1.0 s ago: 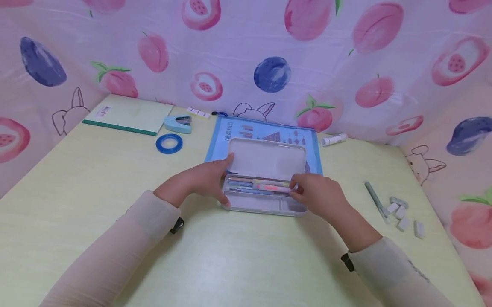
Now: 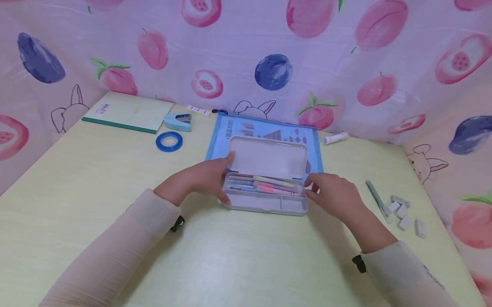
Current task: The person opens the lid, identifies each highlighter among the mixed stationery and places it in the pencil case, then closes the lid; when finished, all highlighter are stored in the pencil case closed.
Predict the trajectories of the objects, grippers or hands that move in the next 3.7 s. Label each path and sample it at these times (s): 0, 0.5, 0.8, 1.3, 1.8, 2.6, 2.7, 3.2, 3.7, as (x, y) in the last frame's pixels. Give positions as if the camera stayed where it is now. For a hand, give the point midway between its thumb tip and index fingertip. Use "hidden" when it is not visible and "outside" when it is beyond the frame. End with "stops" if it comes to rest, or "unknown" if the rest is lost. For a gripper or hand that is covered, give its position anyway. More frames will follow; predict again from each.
gray-green highlighter: (377, 200) (378, 197) (378, 195) (379, 197) (342, 183) (278, 171) (277, 169) (280, 169) (273, 178)
right hand: (301, 189) (352, 192) (363, 196) (369, 199) (335, 187) (276, 173) (275, 171) (276, 171) (277, 177)

